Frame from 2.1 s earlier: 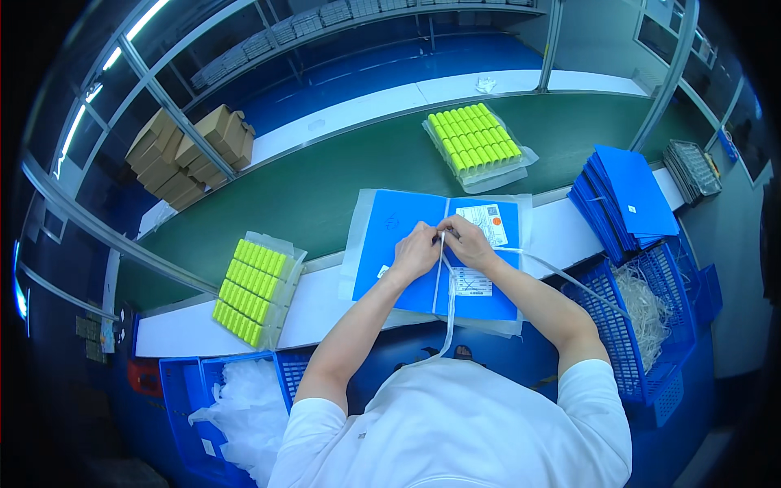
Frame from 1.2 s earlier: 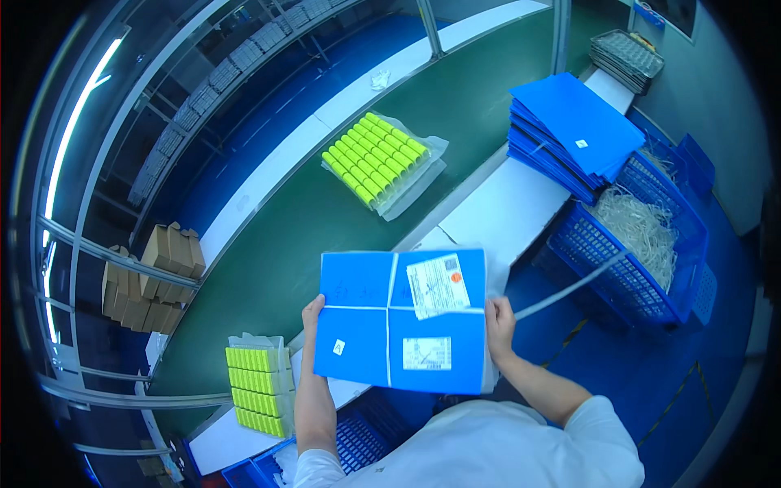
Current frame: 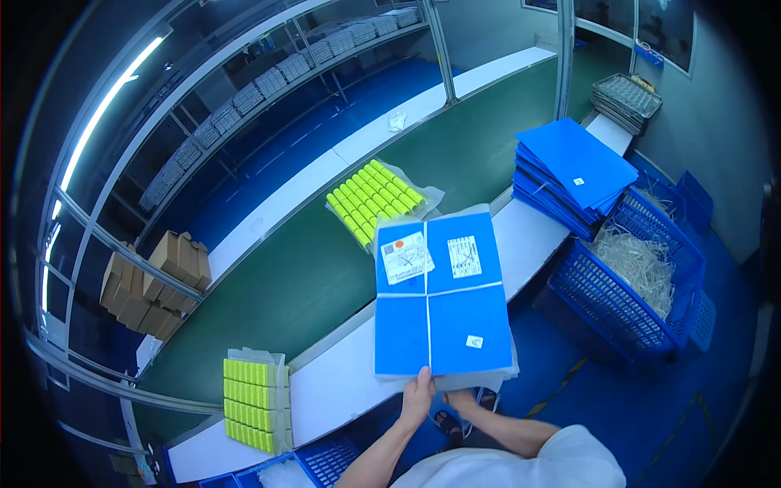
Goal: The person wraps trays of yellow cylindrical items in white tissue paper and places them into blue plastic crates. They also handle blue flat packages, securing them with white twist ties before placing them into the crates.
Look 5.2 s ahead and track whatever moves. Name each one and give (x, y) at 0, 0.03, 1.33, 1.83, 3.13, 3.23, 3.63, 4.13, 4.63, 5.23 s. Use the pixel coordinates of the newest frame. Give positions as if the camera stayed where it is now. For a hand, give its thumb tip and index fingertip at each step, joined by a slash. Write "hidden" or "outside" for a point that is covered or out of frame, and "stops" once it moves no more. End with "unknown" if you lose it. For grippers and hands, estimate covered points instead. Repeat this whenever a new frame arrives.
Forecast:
blue flat package with labels: (439, 295) (440, 295) (412, 300) (418, 304) (414, 304) (411, 308) (406, 311) (398, 323) (401, 324) (395, 322)
white tying strap: (427, 294) (428, 293) (404, 294) (406, 302) (402, 298) (399, 302) (391, 317) (382, 337) (362, 344) (390, 318)
left hand: (420, 370)/(432, 393) (418, 366)/(428, 390) (369, 369)/(376, 372) (368, 365)/(377, 370) (375, 359)/(382, 358) (371, 357)/(379, 354) (368, 363)/(374, 358) (373, 349)/(369, 344) (352, 346)/(350, 347) (365, 391)/(385, 392)
right hand: (442, 389)/(443, 391) (441, 388)/(443, 388) (365, 370)/(358, 372) (378, 359)/(372, 357) (349, 369)/(348, 361) (341, 375)/(330, 366) (391, 358)/(391, 354) (365, 340)/(363, 340) (354, 340)/(357, 340) (382, 342)/(365, 327)

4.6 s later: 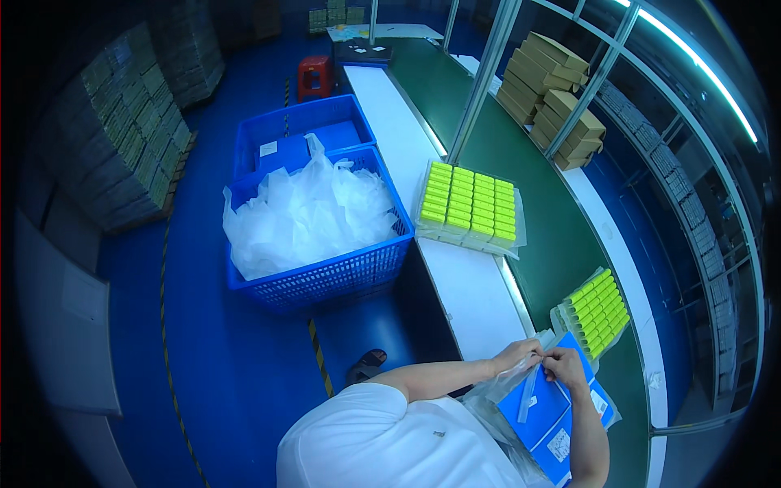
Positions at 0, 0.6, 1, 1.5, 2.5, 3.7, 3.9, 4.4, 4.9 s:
blue flat package with labels: (552, 409) (560, 408) (546, 406) (538, 437) (344, 485) (299, 437) (299, 437) hidden hidden
white tying strap: (539, 366) (543, 386) (562, 401) (547, 436) (349, 486) hidden hidden hidden hidden
tray of yellow cylinders: (469, 206) (469, 206) (469, 206) (469, 206) (469, 206) (469, 206) (469, 206) (475, 204) (487, 292)
left hand: (540, 357)/(539, 353) (470, 333)/(460, 348) (553, 324)/(551, 322) (513, 392)/(525, 383) (364, 453)/(376, 444) (397, 308)/(396, 304) (404, 198)/(400, 197) (435, 178)/(433, 189) (477, 242)/(470, 246)
right hand: (546, 361)/(542, 360) (545, 393)/(562, 381) (539, 443)/(552, 440) (529, 423)/(519, 433) (354, 487)/(345, 486) (410, 418)/(410, 415) (451, 357)/(449, 353) (516, 236)/(508, 246) (483, 357)/(479, 362)

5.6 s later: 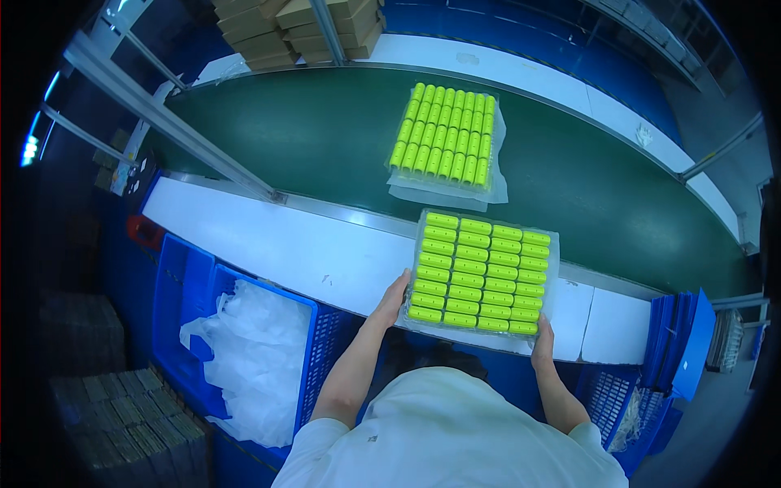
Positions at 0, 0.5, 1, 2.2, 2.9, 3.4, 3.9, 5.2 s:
tray of yellow cylinders: (480, 276) (496, 281) stops
tray of yellow cylinders: (445, 137) (445, 137) (438, 128) (420, 132) stops
narrow white tissue sheet: hidden hidden hidden (297, 292) (429, 278) (504, 250) (488, 258) (498, 252)
left hand: (407, 270)/(417, 275) (401, 167)/(415, 184) (420, 175)/(439, 186) (326, 314)/(314, 302) (397, 280)/(400, 280) (457, 273)/(455, 269) (457, 258)/(454, 254) (475, 274)/(460, 242)
right hand: (543, 316)/(533, 309) (571, 381)/(571, 384) (513, 343)/(518, 342) (302, 284)/(309, 268) (474, 284)/(462, 278) (472, 270)/(476, 257) (529, 239)/(529, 226) (549, 265)/(552, 257)

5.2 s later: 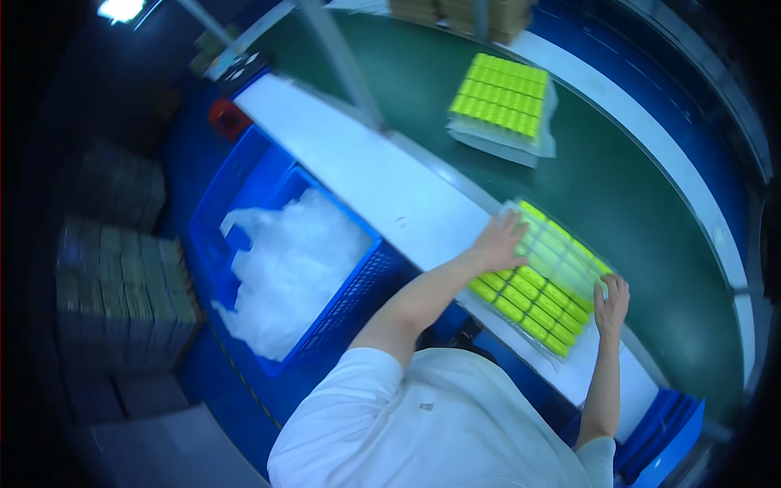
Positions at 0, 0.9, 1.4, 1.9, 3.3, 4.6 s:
narrow white tissue sheet: (555, 250) (569, 263) (569, 263) (569, 263) hidden hidden
wide white tissue sheet: hidden (250, 211) (349, 227) (502, 263) (558, 300) (560, 300)
left hand: (526, 261)/(524, 223) (251, 214)/(251, 214) (326, 215)/(297, 196) (474, 197)/(470, 193) (541, 291)/(546, 256) (499, 157)/(478, 150)
right hand: (599, 287)/(605, 279) (342, 239)/(351, 228) (396, 214)/(395, 215) (578, 294)/(574, 294) (579, 333)/(600, 310) (558, 139)/(556, 147)

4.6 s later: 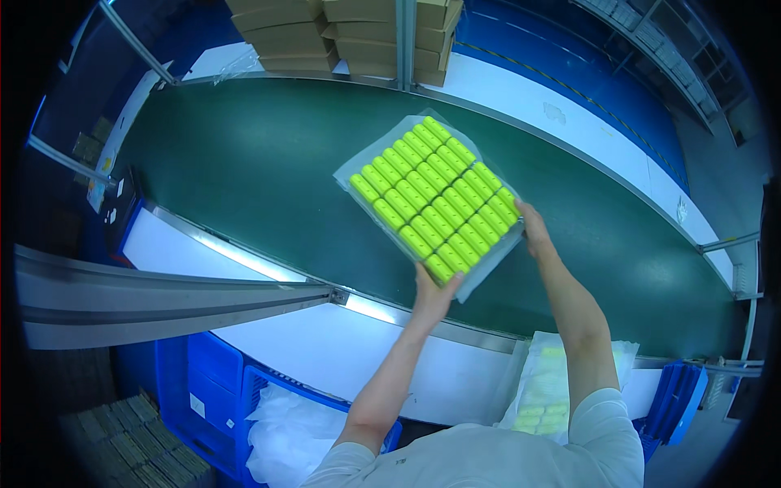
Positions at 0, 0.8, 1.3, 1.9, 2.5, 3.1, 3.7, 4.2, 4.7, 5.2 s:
tray of yellow cylinders: (555, 393) (555, 393) (555, 393) (555, 393) (555, 393) (555, 393) (555, 393) (555, 393) (537, 396) (535, 395)
tray of yellow cylinders: (436, 199) (480, 214) (490, 222) (474, 230) (455, 231) (545, 309) (587, 405) (581, 393) (568, 374) (572, 372)
left hand: (459, 274)/(421, 256) (475, 284)/(431, 257) (485, 280)/(447, 266) (365, 218)/(390, 233) (359, 225)/(378, 230) (396, 339)/(406, 299) (514, 413)/(511, 395) (511, 407)/(506, 383) (484, 390)/(486, 373) (501, 409)/(495, 393)
right hand: (517, 201)/(510, 202) (547, 254)/(537, 254) (580, 226)/(574, 234) (529, 273)/(517, 270) (520, 248)/(497, 253) (614, 309)/(580, 296) (621, 401)/(605, 390) (612, 388)/(596, 377) (606, 386)/(588, 372) (611, 356)/(593, 345)

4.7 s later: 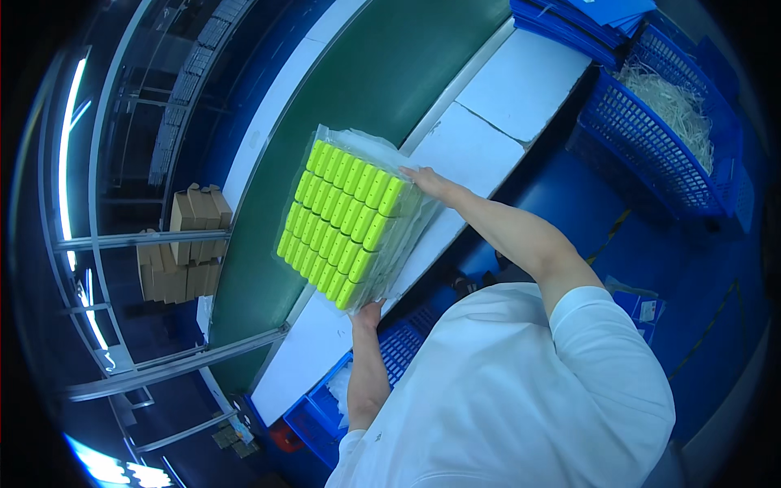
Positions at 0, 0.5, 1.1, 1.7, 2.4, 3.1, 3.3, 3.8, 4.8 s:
tray of yellow cylinders: (393, 244) (396, 244) (404, 242) (400, 242) (401, 235) (415, 230) (413, 237) (414, 263) (414, 218)
tray of yellow cylinders: (340, 223) (334, 222) (337, 221) (334, 222) (338, 224) (352, 220) (358, 220) (360, 227) (367, 182)
wide white tissue sheet: (390, 226) (385, 229) (394, 227) (390, 229) (396, 223) (425, 210) (423, 214) (421, 261) (401, 227)
right hand: (398, 167)/(404, 175) (382, 150)/(389, 160) (405, 150)/(398, 163) (426, 176)/(414, 159) (411, 167)/(393, 148) (434, 153)/(436, 152) (422, 151)/(420, 156) (448, 191)/(446, 200) (478, 282)/(492, 272)

